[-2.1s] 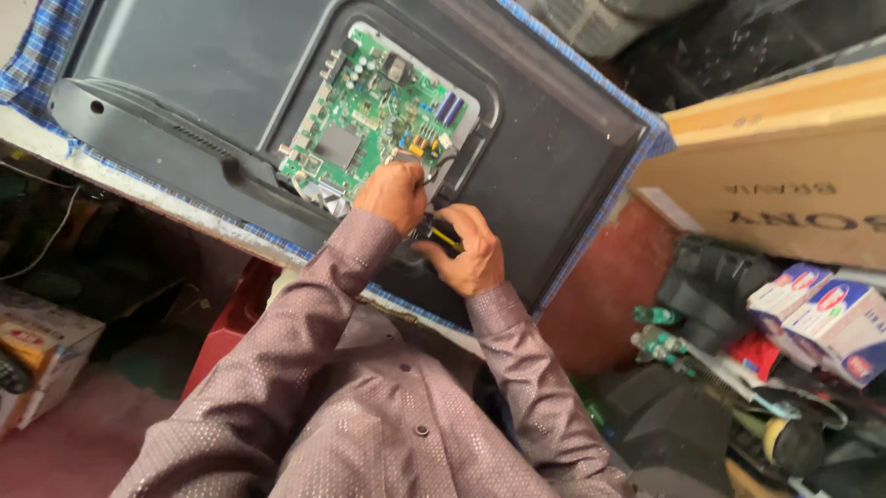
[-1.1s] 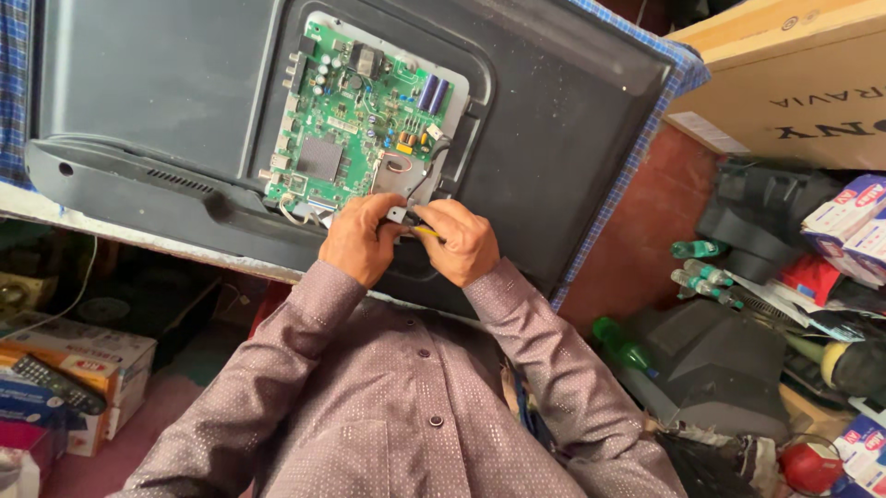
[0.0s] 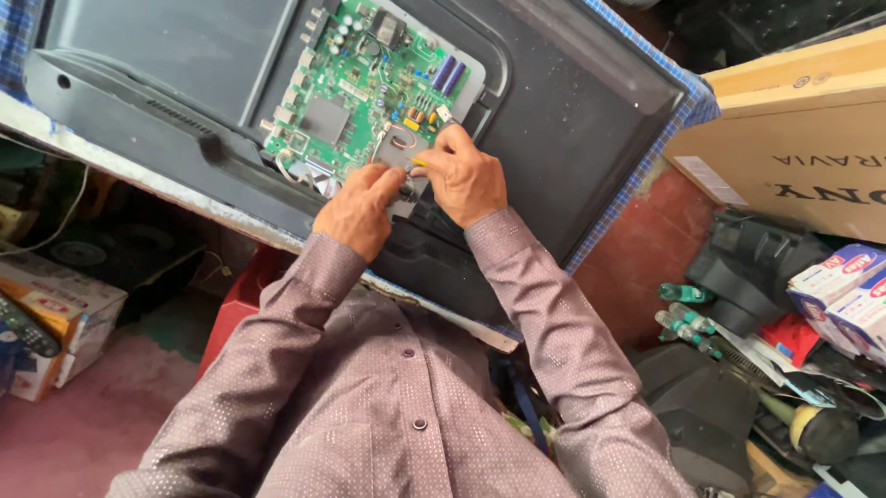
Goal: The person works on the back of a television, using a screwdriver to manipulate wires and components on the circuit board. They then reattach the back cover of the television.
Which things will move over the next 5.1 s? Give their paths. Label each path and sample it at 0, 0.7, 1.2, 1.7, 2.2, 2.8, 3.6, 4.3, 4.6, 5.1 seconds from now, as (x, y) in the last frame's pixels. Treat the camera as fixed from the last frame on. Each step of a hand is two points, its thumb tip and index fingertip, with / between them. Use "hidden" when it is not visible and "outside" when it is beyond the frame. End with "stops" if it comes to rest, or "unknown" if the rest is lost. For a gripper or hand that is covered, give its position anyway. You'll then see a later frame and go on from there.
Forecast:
small yellow screwdriver: (419, 163) (430, 200) (425, 201) (417, 208) (415, 211) (423, 203) (526, 241) (397, 259) (300, 228) (188, 168)
long black plastic TV back cover: (256, 191) (256, 191) (256, 191) (256, 191) (256, 191) (256, 191) (256, 191) (256, 191) (256, 191) (241, 175)
left hand: (379, 206)/(403, 177) (381, 208)/(402, 175) (382, 207)/(389, 172) (383, 207)/(390, 186) (384, 208)/(391, 183) (385, 208)/(392, 178) (327, 234)/(311, 250) (185, 191)/(123, 166) (157, 151)/(32, 45) (63, 109)/(57, 46)
right hand: (418, 167)/(416, 157) (416, 202)/(422, 184) (411, 203)/(416, 182) (408, 206)/(412, 182) (410, 208)/(416, 183) (412, 202)/(417, 178) (517, 240)/(513, 234) (368, 252)/(375, 235) (283, 229)/(291, 206) (170, 169)/(178, 139)

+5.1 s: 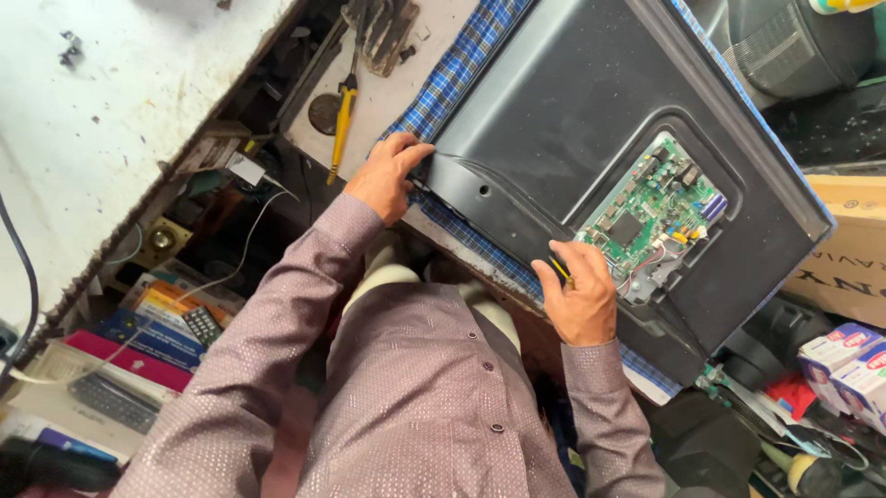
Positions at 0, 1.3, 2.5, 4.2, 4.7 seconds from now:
small yellow screwdriver: (559, 267) hidden hidden hidden (183, 104)
long black plastic TV back cover: (547, 263) (571, 278) (556, 279) (555, 284) (565, 274)
left hand: (404, 191)/(428, 148) (443, 242)/(458, 176) (437, 215)/(474, 174) (423, 191)/(439, 148) (442, 189)/(427, 140)
right hand: (536, 264)/(552, 243) (657, 364)/(700, 346) (662, 377)/(683, 346) (664, 378)/(704, 353) (685, 363)/(697, 347)

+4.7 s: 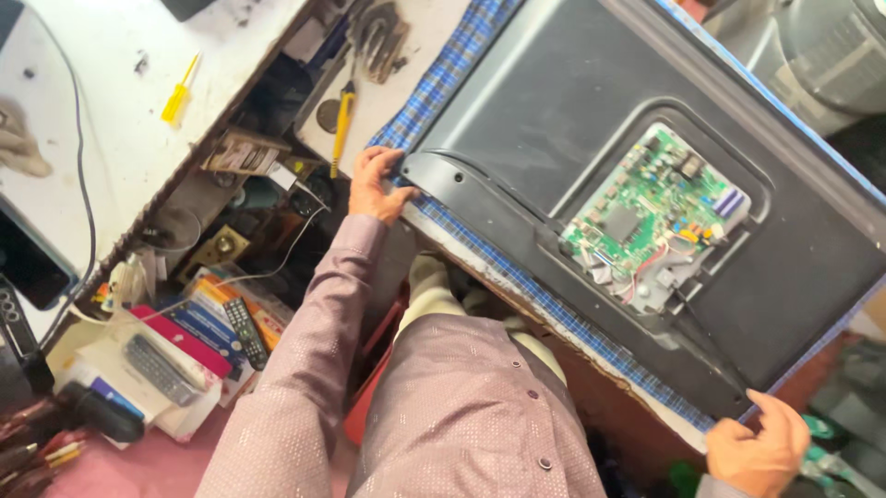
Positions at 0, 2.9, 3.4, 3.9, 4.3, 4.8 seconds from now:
long black plastic TV back cover: (570, 288) (572, 312) (572, 313) (549, 294) stops
left hand: (426, 187)/(408, 138) (495, 289)/(516, 259) (634, 394)/(682, 348) (632, 392)/(674, 345) (625, 390)/(663, 342) (623, 397)/(658, 349)
right hand: (728, 408)/(743, 387) (672, 407)/(720, 400) (681, 416)/(733, 406) (678, 415)/(729, 403) (671, 416)/(723, 394) (689, 425)/(728, 399)

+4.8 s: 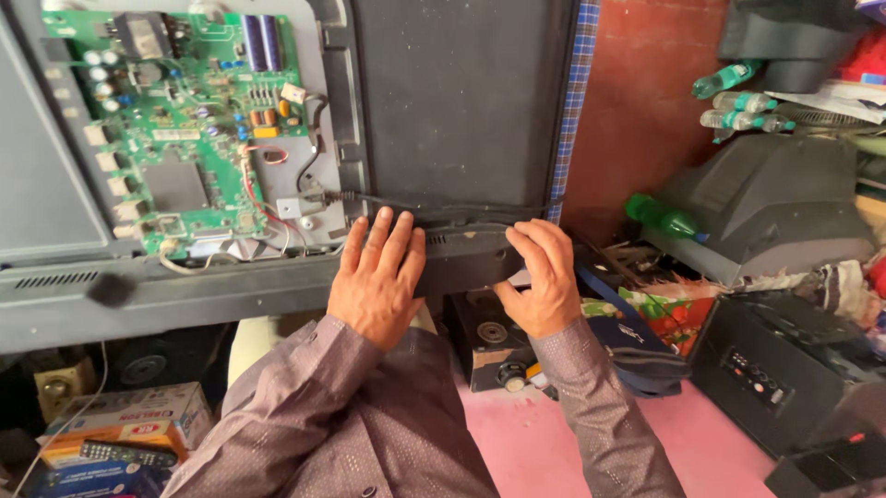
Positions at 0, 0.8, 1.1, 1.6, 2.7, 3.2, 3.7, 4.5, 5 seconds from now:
long black plastic TV back cover: (228, 290) (252, 287) (284, 276) (245, 278) (247, 283) (250, 288) (248, 285) (254, 285) (255, 291)
left hand: (419, 299)/(417, 228) (412, 286)/(421, 226) (333, 325)/(309, 287) (89, 321)/(19, 250) (55, 319)/(34, 261) (66, 330)/(42, 272) (60, 339)/(36, 268) (47, 331)/(8, 272) unknown
right hand: (501, 274)/(510, 231) (506, 270)/(511, 225) (475, 276)/(498, 223) (437, 276)/(447, 219) (461, 276)/(448, 223) (453, 273)/(453, 233) (460, 284)/(450, 231) (484, 271)/(496, 218) (507, 273)/(521, 225)

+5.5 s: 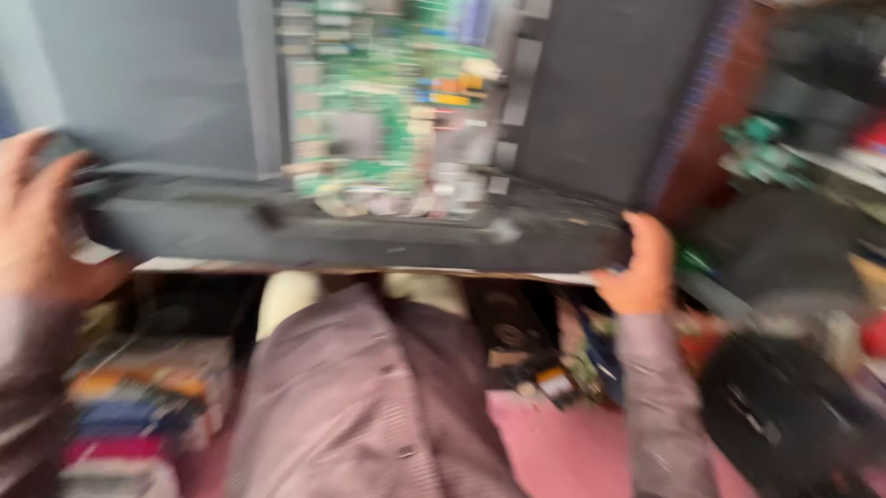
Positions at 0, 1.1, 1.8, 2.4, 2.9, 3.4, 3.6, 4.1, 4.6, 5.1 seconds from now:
long black plastic TV back cover: (381, 242) (361, 189) (378, 211) (383, 185) (381, 184) (379, 211) (354, 196) (355, 204) (363, 214) (357, 201)
left hand: (116, 255)/(73, 154) (168, 217)/(78, 189) (178, 216)/(37, 184) (276, 217)/(202, 182) (345, 226)/(306, 194) (377, 270)/(345, 217) (449, 241)/(442, 201) (455, 244)/(465, 219) (444, 246)/(465, 224) (405, 239)/(418, 217)
right hand: (600, 267)/(627, 217) (592, 230)/(641, 209) (570, 235)/(618, 214) (561, 227)/(633, 201) (566, 225)/(635, 203) (555, 233)/(629, 215) (551, 235)/(630, 212) (550, 236)/(629, 211) (572, 235)/(627, 214) (573, 233)/(627, 214)

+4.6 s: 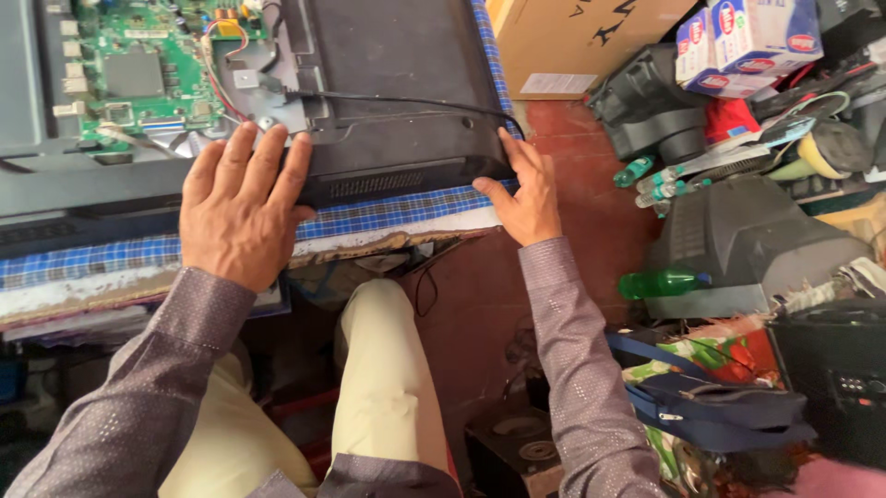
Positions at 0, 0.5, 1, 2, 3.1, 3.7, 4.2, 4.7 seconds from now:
long black plastic TV back cover: (187, 187) (179, 179) (178, 176) (174, 177) (168, 180) stops
left hand: (311, 209)/(302, 136) (255, 211)/(237, 138) (238, 210)/(202, 134) (249, 218)/(203, 139) (253, 219)/(208, 138) (246, 219)/(202, 134) (247, 225)/(199, 142) (253, 218)/(197, 143)
right hand: (472, 181)/(503, 126) (473, 181)/(501, 123) (289, 201)/(320, 119) (296, 205)/(319, 131) (310, 290)/(293, 224) (316, 198)/(294, 144) (341, 204)/(341, 138) (363, 192)/(395, 132)

